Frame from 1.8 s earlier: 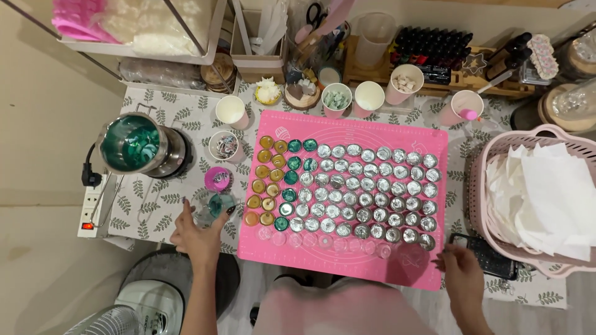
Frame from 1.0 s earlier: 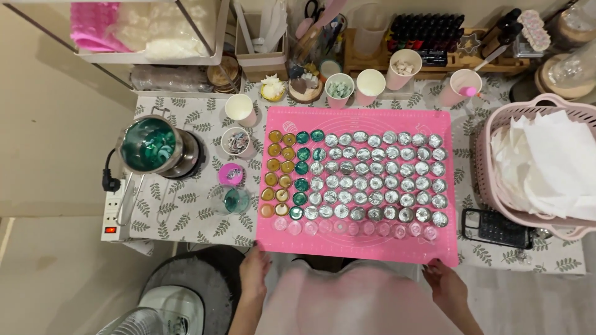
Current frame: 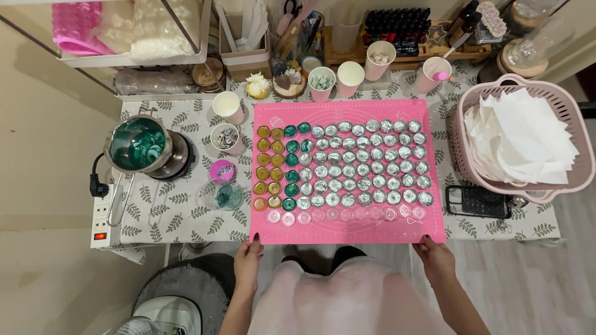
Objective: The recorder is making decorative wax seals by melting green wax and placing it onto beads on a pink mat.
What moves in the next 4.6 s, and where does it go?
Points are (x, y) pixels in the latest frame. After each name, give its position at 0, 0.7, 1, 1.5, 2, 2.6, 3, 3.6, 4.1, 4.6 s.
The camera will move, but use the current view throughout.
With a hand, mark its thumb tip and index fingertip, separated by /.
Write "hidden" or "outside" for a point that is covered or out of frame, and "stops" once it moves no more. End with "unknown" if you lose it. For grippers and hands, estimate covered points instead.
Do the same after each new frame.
pink silicone mat: (345, 170) (344, 169) (341, 167) (344, 173) (341, 164) stops
left hand: (257, 238)/(260, 239) (254, 242)/(255, 242) (252, 237)/(253, 238) (249, 230)/(246, 228) (251, 233)/(249, 230) (249, 231)/(248, 230) (248, 232)/(247, 232) (249, 230)/(246, 231) (251, 238)/(240, 241) (237, 216)/(199, 212)
right hand: (427, 238)/(426, 240) (436, 237)/(436, 240) (434, 208)/(443, 207) (286, 107)/(283, 98) (266, 109)/(265, 100) (266, 107)/(267, 102) (264, 102)/(264, 98) (265, 101)/(265, 97) (352, 121)/(351, 116) (366, 155)/(363, 150)

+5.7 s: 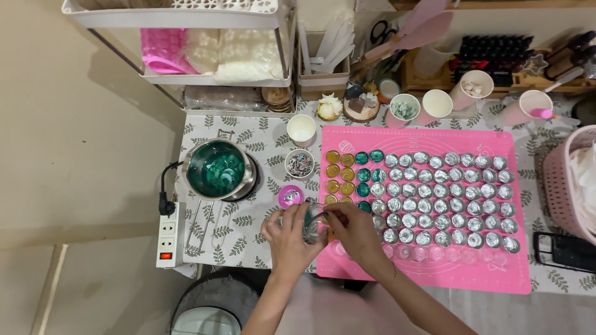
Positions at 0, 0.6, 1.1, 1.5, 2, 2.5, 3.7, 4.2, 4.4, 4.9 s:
small glass beaker of green wax: (312, 223) (351, 217) (365, 213) (361, 208) (351, 206) (351, 207) (353, 208) (356, 212) (359, 213) (352, 212)
small metal spoon: (319, 216) (362, 209) (373, 206) (389, 196) (402, 177) (400, 177) (401, 178) (395, 200) (375, 214) (364, 221)
left hand: (323, 231)/(306, 203) (361, 228)/(347, 196) (374, 226)/(363, 193) (375, 220)/(358, 188) (366, 216)/(344, 188) (370, 218)/(347, 185) (371, 222)/(346, 188) (375, 228)/(351, 193) (376, 226)/(355, 192) (360, 230)/(346, 195)
right hand: (329, 215)/(329, 210) (372, 211)/(366, 205) (382, 203)/(375, 203) (408, 193)/(398, 194) (430, 172)/(423, 175) (425, 173)/(419, 174) (415, 186)/(410, 177) (429, 197)/(421, 193) (392, 218)/(386, 211) (372, 238)/(367, 225)

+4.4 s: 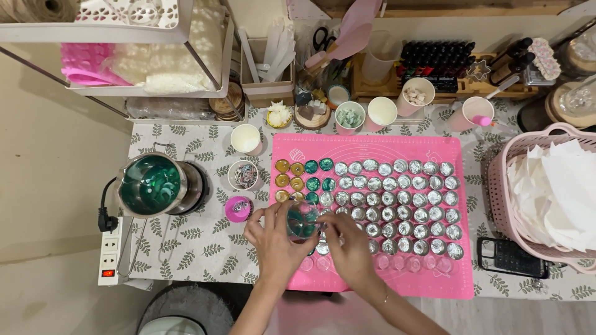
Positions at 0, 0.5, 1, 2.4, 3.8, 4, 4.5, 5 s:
small glass beaker of green wax: (303, 221) (296, 219) (288, 219) (286, 218) (306, 190) (309, 192) (311, 187) (317, 177)
small metal spoon: (312, 222) (299, 230) (301, 218) (295, 227) (316, 203) (317, 205) (321, 188) (326, 178)
foil cup with green wax: (328, 184) (328, 184) (328, 184) (331, 171) (325, 142) stops
left hand: (314, 234)/(291, 201) (299, 239)/(282, 204) (303, 232)/(275, 202) (301, 234)/(272, 201) (317, 206)/(290, 171) (324, 209)/(296, 174) (321, 200)/(297, 170) (321, 190)/(308, 158)
right hand: (328, 225)/(323, 218) (308, 247)/(300, 235) (348, 184)/(348, 181) (338, 167)/(342, 171) (325, 220)/(327, 196) (324, 221)/(321, 207) (341, 193)/(330, 184) (340, 172)/(330, 172)

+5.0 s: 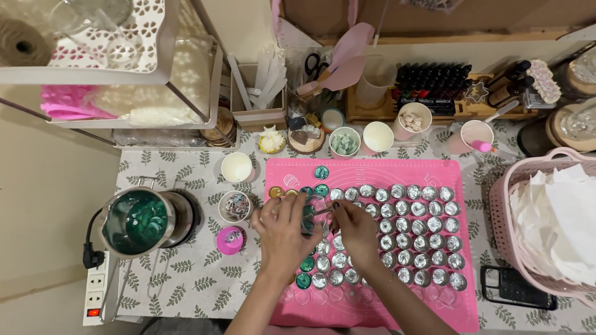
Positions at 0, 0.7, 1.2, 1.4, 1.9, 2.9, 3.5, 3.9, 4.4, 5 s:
small glass beaker of green wax: (313, 214) (296, 195) (293, 198) (294, 199) (305, 196) (300, 192) (290, 198) (295, 202) (309, 203) (309, 202)
small metal spoon: (322, 212) (343, 173) (345, 171) (341, 172) (329, 190) (337, 176) (346, 172) (347, 173) (321, 203) (331, 198)
left hand: (317, 227)/(302, 194) (309, 209)/(282, 179) (306, 214)/(278, 184) (308, 215)/(278, 183) (315, 209)/(290, 179) (312, 205)/(287, 174) (303, 214)/(277, 183) (307, 216)/(280, 187) (318, 222)/(298, 187) (320, 222)/(294, 184)
right hand: (337, 206)/(327, 205) (373, 170)/(364, 167) (368, 174)/(362, 168) (359, 182)/(355, 174) (366, 186)/(356, 181) (369, 173)/(360, 171) (369, 175)/(363, 170) (365, 181)/(360, 176) (340, 202)/(333, 198) (350, 191)/(340, 191)

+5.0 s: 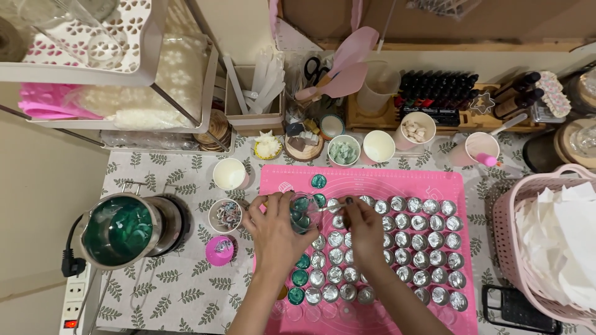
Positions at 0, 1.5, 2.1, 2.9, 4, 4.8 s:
small glass beaker of green wax: (304, 213) (298, 224) (314, 260) (325, 270) (290, 268) (296, 265)
small metal spoon: (328, 208) (345, 192) (324, 262) (330, 261) (342, 234) (322, 263)
left hand: (315, 234)/(289, 194) (309, 243)/(283, 202) (324, 279)/(303, 240) (331, 291)/(314, 247) (302, 289)/(277, 246) (307, 285)/(283, 242)
right hand: (348, 202)/(337, 202) (389, 198)/(380, 193) (345, 270)/(335, 260) (347, 258)/(337, 253) (369, 234)/(360, 229) (347, 260)/(336, 256)

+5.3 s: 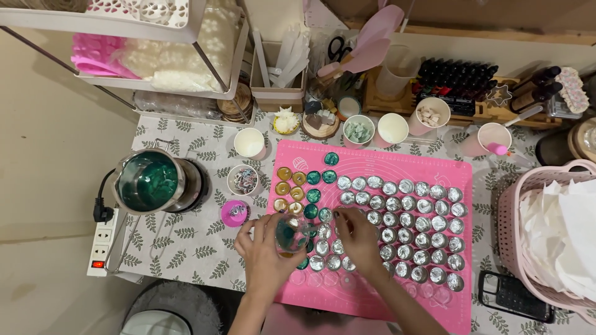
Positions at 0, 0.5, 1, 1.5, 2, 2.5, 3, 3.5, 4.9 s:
small glass beaker of green wax: (292, 234) (285, 231) (281, 231) (277, 229) (274, 227) (276, 228) (274, 227) (265, 226) (255, 221)
small metal spoon: (304, 234) (298, 227) (295, 226) (291, 224) (288, 224) (289, 227) (288, 222) (280, 222) (271, 214)
silver foil cup with green tint: (325, 215) (326, 215) (327, 209) (314, 160) (312, 160) (312, 160) (312, 160) (312, 160) hidden
silver foil cup: (324, 232) (324, 232) (324, 232) (324, 232) (324, 232) (327, 231) (301, 157) (303, 165) (303, 162)
left hand: (302, 250)/(280, 215) (296, 247)/(276, 212) (293, 246)/(271, 211) (289, 242)/(264, 210) (284, 242)/(261, 208) (287, 243)/(264, 209) (285, 242)/(258, 208) (279, 240)/(254, 208) (266, 232)/(239, 203)
right hand: (337, 218)/(332, 211) (332, 209)/(336, 209) (331, 204)/(335, 206) (321, 154)/(323, 155) (332, 201)/(334, 202) (332, 225)/(335, 227) (305, 150)/(306, 151) (328, 193)/(330, 192) (301, 152)/(301, 151)

